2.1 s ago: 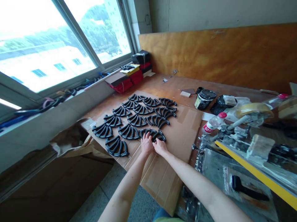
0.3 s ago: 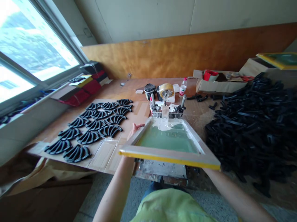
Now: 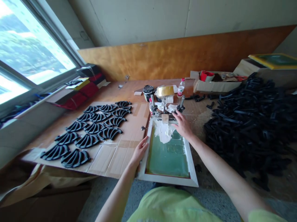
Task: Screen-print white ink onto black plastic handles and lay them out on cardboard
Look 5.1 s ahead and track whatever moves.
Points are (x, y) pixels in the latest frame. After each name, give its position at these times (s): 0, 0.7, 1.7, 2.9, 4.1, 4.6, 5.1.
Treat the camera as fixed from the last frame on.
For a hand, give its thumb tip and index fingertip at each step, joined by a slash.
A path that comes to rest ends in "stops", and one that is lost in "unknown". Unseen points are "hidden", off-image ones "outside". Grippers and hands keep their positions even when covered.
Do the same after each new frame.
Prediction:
screen printing frame with green mesh and yellow edge: (168, 151) (167, 150) (170, 120) stops
small wooden squeegee: (165, 119) (167, 137) (167, 110) stops
black plastic handle: hidden hidden (170, 137) hidden hidden (130, 151) (129, 154)
black plastic handle: hidden hidden hidden hidden (253, 162) (220, 141) (172, 136)
left hand: (149, 143)/(148, 137) (148, 144)/(148, 139) (137, 118)/(142, 117) unknown
right hand: (174, 124)/(173, 115) (169, 140)/(166, 141) (180, 132)/(180, 128) (241, 149)/(256, 156) (245, 158)/(253, 157) (212, 138)/(214, 140) (172, 136)/(175, 136)

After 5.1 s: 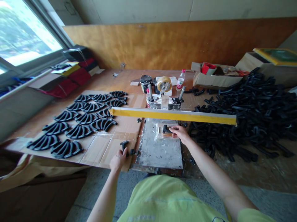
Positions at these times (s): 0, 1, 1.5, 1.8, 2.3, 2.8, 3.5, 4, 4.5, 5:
screen printing frame with green mesh and yellow edge: (170, 113) (165, 136) (162, 144) (162, 144) (162, 144) (168, 115) (166, 114) (166, 114) (165, 135) (163, 143)
small wooden squeegee: (165, 102) (165, 102) (164, 121) (166, 131) (160, 121) (163, 103) (163, 103) (163, 103) (163, 103) (162, 117)
black plastic handle: (169, 129) hidden hidden hidden hidden (166, 130) (142, 140) (118, 150) stops
black plastic handle: hidden hidden hidden hidden hidden hidden (199, 135) (170, 131) hidden hidden
left hand: (127, 148)/(124, 155) (134, 122)/(142, 124) (144, 138)/(143, 134) (144, 138)/(143, 134) (142, 136)/(142, 132) (137, 115)/(141, 114) unknown

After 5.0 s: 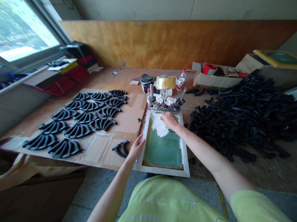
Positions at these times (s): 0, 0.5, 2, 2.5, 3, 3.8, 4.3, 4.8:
screen printing frame with green mesh and yellow edge: (164, 144) (163, 144) (170, 115) (170, 115) (169, 128) (164, 143) (165, 145) (172, 114)
small wooden squeegee: (164, 117) (164, 129) (166, 103) (166, 103) (166, 103) (166, 132) (164, 106) (164, 106)
black plastic handle: hidden hidden (195, 134) (173, 130) hidden hidden hidden (167, 131)
left hand: (146, 140)/(144, 135) (145, 140)/(144, 135) (114, 154)/(117, 160) (122, 138)/(123, 143) (128, 119)/(140, 119) (144, 142)/(142, 136) (142, 139)/(141, 133) (138, 116)/(142, 114)
right hand: (164, 120)/(162, 120) (167, 131)/(164, 133) (191, 134)/(193, 137) (180, 133)/(176, 130) (182, 125)/(179, 124) (167, 133)/(166, 135) (163, 119)/(160, 111) (175, 128)/(175, 126)

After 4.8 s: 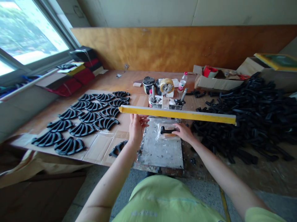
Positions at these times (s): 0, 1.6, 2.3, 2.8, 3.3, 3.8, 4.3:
screen printing frame with green mesh and yellow edge: (173, 113) (168, 136) (165, 143) (166, 143) (177, 113) (178, 109) (178, 109)
small wooden squeegee: (166, 103) (166, 103) (165, 129) (165, 123) (167, 103) stops
black plastic handle: (168, 131) (111, 155) (111, 155) (111, 155) (111, 155) (111, 155) hidden
black plastic handle: hidden hidden hidden hidden (167, 131) (132, 146) hidden
left hand: (141, 114)/(145, 114) (135, 122)/(143, 125) (146, 140)/(144, 136) (145, 139)/(144, 135) (135, 109)/(141, 109) (132, 145)/(138, 149) (106, 158)/(112, 165)
right hand: (176, 128)/(175, 126) (186, 121)/(184, 121) (168, 130)/(167, 132) (165, 126)/(162, 122) unknown

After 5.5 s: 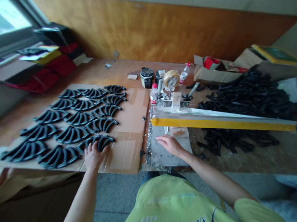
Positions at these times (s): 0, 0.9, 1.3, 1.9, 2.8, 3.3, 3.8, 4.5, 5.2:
screen printing frame with green mesh and yellow edge: (209, 120) (196, 116) (182, 137) (178, 143) (194, 121) (193, 117) (193, 117) (183, 141) (176, 142)
small wooden squeegee: (176, 101) (176, 101) (176, 101) (181, 129) (193, 104) (193, 104) (193, 104) (193, 104) (188, 133)
black plastic handle: hidden (185, 131) hidden hidden (188, 133) (170, 142) (139, 149) (138, 150) (137, 151)
left hand: (107, 146)/(97, 143) (150, 112)/(154, 108) (155, 126)/(158, 127) (157, 139)/(152, 133) (152, 112)/(156, 110) (165, 140)/(165, 144) (140, 146)/(136, 152) (155, 133)/(157, 131) (157, 140)/(153, 135)
right hand: (160, 141)/(156, 140) (181, 132)/(176, 130) (197, 122)/(192, 118) (180, 129)/(177, 131) (197, 109)/(195, 108) (181, 142)/(177, 143) (201, 125)/(198, 122) (196, 122)/(192, 118) (180, 132)/(179, 133)

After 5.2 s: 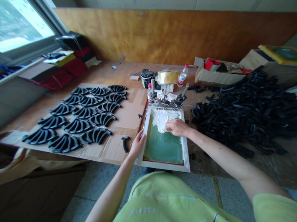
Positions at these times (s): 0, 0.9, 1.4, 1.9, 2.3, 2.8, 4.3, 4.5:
screen printing frame with green mesh and yellow edge: (165, 138) (174, 113) (161, 112) (161, 112) (181, 105) (168, 136) (168, 137) (178, 107)
small wooden squeegee: (168, 127) (167, 100) stops
black plastic handle: hidden (167, 128) (127, 137) (116, 144) (115, 147) stops
black plastic handle: hidden hidden hidden (197, 125) (164, 127) hidden hidden (167, 127)
left hand: (146, 135)/(144, 130) (139, 108)/(143, 107) (132, 140)/(135, 147) (128, 138)/(127, 144) (133, 105)/(143, 107) (137, 124)/(143, 123) (138, 124)/(143, 124) (136, 105)/(141, 104)
right hand: (168, 129)/(167, 130) (178, 122)/(178, 120) (187, 135)/(184, 133) (193, 127)/(193, 124) (163, 126)/(161, 123) unknown

